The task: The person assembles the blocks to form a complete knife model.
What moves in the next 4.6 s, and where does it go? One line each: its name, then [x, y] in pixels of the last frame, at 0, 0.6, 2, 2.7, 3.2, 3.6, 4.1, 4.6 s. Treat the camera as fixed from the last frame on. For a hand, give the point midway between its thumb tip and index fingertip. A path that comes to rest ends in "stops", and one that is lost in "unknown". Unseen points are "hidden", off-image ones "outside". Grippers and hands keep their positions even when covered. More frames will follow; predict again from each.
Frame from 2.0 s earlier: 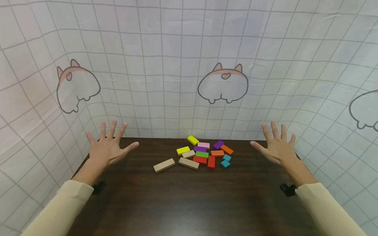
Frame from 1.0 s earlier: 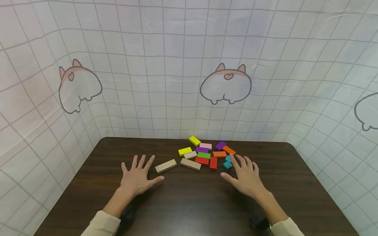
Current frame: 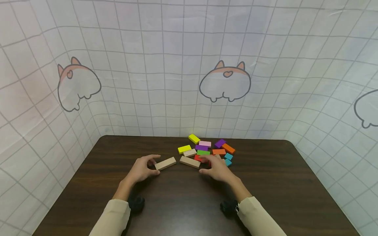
long natural wood block: [190, 162] [189, 162] [189, 174] [186, 172] stops
right hand: [198, 162] [194, 162] [195, 172] [192, 170] stops

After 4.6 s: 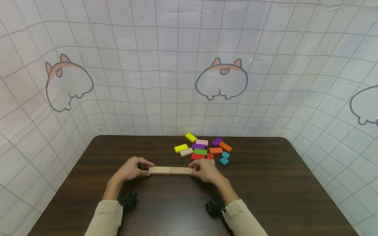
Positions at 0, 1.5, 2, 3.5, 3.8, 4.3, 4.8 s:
red block: [210, 158] [209, 159] [210, 165] [207, 172] [204, 171] [200, 171] [200, 172]
right hand: [189, 169] [208, 156] [209, 158] [210, 171] [207, 170] [203, 170] [203, 170]

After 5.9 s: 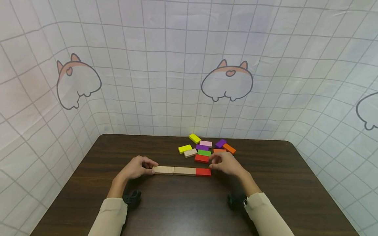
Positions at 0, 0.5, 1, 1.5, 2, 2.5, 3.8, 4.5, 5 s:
red block: [202, 159] [202, 159] [202, 160] [202, 161] [207, 159] [223, 170] [220, 173] stops
right hand: [208, 162] [204, 157] [202, 159] [203, 160] [209, 158] [223, 168] [220, 171] stops

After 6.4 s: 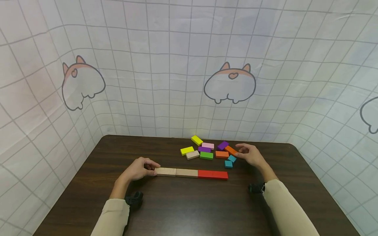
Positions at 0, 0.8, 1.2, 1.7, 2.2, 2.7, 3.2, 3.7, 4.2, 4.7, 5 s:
orange block: [232, 151] [232, 152] [233, 151] [237, 151] [241, 155] [241, 171] [238, 174] [236, 175] stops
right hand: [234, 149] [233, 149] [233, 150] [237, 150] [242, 154] [241, 168] [238, 171] [236, 172] stops

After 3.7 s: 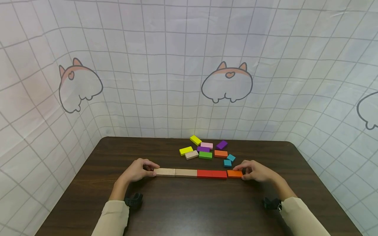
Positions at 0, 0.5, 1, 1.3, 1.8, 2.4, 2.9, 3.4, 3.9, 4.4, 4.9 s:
green block: [206, 155] [206, 155] [206, 155] [206, 155] [206, 155] [206, 155] [205, 155] [205, 157] [207, 159] [206, 176] [199, 184]
right hand: [235, 171] [234, 172] [234, 172] [234, 171] [223, 155] [209, 153] [207, 154] [207, 156] [208, 158] [206, 174] [200, 182]

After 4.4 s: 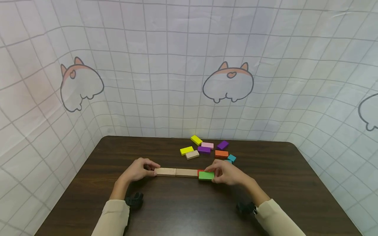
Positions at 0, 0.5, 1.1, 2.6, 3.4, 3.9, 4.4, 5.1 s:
green block: [206, 176] [200, 184] [196, 184] [190, 180] stops
right hand: [207, 174] [201, 181] [197, 181] [192, 177] [193, 176] [210, 154] [224, 149] [221, 151]

